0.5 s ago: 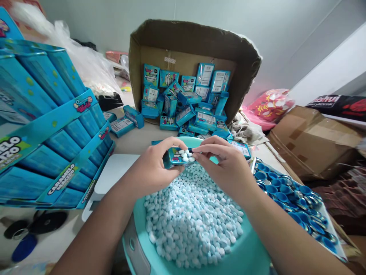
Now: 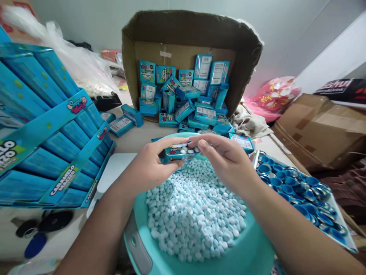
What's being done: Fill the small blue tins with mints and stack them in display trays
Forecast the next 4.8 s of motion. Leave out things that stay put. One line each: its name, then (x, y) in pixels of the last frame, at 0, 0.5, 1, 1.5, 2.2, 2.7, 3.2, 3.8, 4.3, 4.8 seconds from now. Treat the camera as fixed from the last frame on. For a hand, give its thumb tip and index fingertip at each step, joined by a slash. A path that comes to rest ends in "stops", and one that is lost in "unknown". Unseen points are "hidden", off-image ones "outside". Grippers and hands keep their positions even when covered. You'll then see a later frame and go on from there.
small blue mint tin: (177, 154) (176, 152) (180, 152) (178, 152) (177, 150) (161, 137) (159, 138) (170, 145) (177, 160) (190, 177)
handful of white and blue mints: hidden hidden hidden hidden hidden hidden hidden (176, 194) (216, 159) (210, 155)
left hand: (186, 161)/(191, 141) (184, 161)/(183, 148) (186, 161)/(189, 140) (185, 160)/(182, 140) (186, 158)/(183, 138) (167, 135)/(155, 119) (167, 136)/(156, 121) (176, 152)/(170, 134) (178, 169)/(181, 152) (190, 188)/(195, 168)
right hand: (197, 142)/(188, 143) (198, 146)/(193, 142) (202, 143)/(194, 142) (196, 151)/(184, 145) (192, 160)/(177, 146) (182, 178)/(180, 162) (180, 257)/(164, 216) (175, 204)/(167, 199) (205, 140)/(206, 139) (208, 128)/(213, 142)

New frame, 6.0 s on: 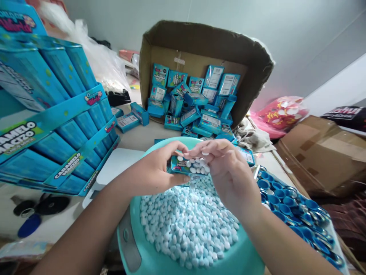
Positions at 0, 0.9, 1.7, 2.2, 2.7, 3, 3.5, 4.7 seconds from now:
small blue mint tin: (184, 165) (177, 154) (174, 162) (174, 162) (173, 160) (173, 164) (170, 163) (175, 164)
left hand: (192, 178)/(190, 157) (189, 162)/(185, 150) (186, 173)/(187, 154) (185, 171)/(187, 153) (182, 168)/(179, 154) (183, 168)/(185, 160) (176, 165)/(177, 158) (182, 171)/(176, 161)
right hand: (224, 148)/(205, 154) (195, 157)/(190, 147) (194, 173)/(195, 166) (198, 165)/(192, 160) (197, 161)/(195, 169) (198, 162)/(194, 175) (195, 175)/(182, 158) (202, 168)/(196, 166)

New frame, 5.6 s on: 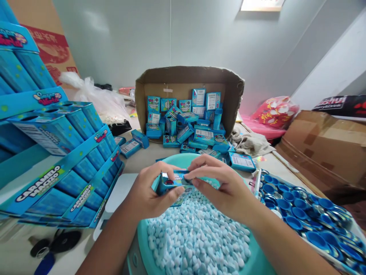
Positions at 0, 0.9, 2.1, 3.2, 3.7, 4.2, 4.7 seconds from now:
small blue mint tin: (173, 183) (154, 161) (120, 184) (125, 164) (135, 161) (130, 165) (140, 161)
left hand: (179, 187)/(174, 179) (155, 157)/(143, 160) (115, 160)/(116, 163) (133, 173)/(127, 155) (152, 179)/(159, 179) (148, 183)/(158, 183) (152, 179)/(163, 175)
right hand: (195, 181)/(185, 183) (190, 175)/(182, 171) (174, 228)/(172, 228) (158, 192)/(150, 189) (162, 157)/(158, 171) (163, 154)/(155, 170) (162, 157)/(158, 174)

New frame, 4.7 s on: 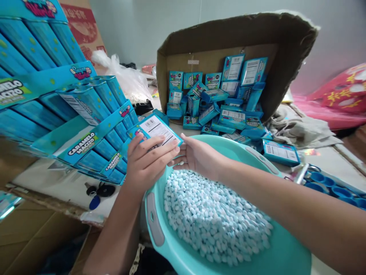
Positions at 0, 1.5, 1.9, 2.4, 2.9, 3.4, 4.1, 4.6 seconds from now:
small blue mint tin: (157, 135) (140, 139) (142, 156) (142, 156) (142, 156) (146, 148) (2, 125) (64, 114)
left hand: (168, 154)/(179, 151) (149, 144)/(135, 119) (143, 140)/(136, 130) (123, 132)/(121, 129) (124, 132)/(124, 129) (159, 149)/(146, 135) (20, 92)/(25, 68) (68, 84)/(57, 83)
right hand: (179, 134)/(174, 150) (180, 192)/(176, 176) (186, 190)/(184, 187) (188, 177)/(188, 179) (187, 174)/(190, 176) (188, 193)/(180, 176) (188, 195)/(180, 175) (189, 198)/(180, 174)

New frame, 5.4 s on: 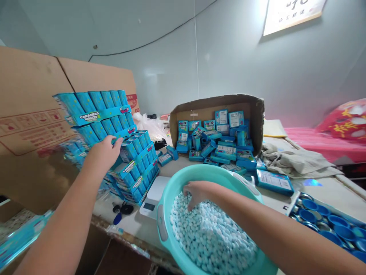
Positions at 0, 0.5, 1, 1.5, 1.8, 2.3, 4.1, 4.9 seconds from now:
small blue mint tin: (226, 152) (226, 152) (224, 150) (202, 182) (200, 182) (193, 172) (197, 176) (194, 178)
left hand: (123, 141)/(118, 142) (138, 159)/(131, 164) (140, 164)/(136, 164) (202, 195)/(206, 183) (196, 191)/(196, 179) (189, 170)/(187, 161) (192, 181)/(195, 173) (187, 186)/(190, 173)
right hand: (192, 215)/(185, 197) (187, 185)/(187, 181) (223, 152)/(224, 148) (202, 201)/(200, 180) (205, 220)/(207, 197) (187, 188)/(192, 174) (179, 194)/(175, 203) (209, 169)/(202, 174)

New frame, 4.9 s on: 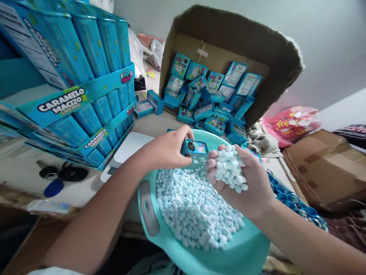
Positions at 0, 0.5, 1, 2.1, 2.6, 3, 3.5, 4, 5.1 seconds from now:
small blue mint tin: (196, 147) (198, 166) (196, 165) (194, 164) (197, 157) (192, 143) (191, 150) stops
handful of white and blue mints: (230, 168) (228, 142) (223, 145) (206, 149) (207, 156) (199, 140) (194, 148) (190, 146) hidden
left hand: (188, 158)/(193, 141) (193, 177)/(199, 164) (195, 178)/(197, 169) (196, 176)/(198, 165) (199, 168)/(201, 156) (200, 153)/(200, 143) (199, 159)/(202, 149) (205, 159)/(203, 146) (205, 158)/(201, 143)
right hand: (232, 144)/(221, 148) (242, 119)/(232, 123) (237, 122)/(221, 129) (244, 112)/(215, 140) (235, 131)/(204, 140) (209, 137)/(203, 138) (200, 143)/(195, 148) (203, 140)/(196, 148) (209, 146)/(202, 140)

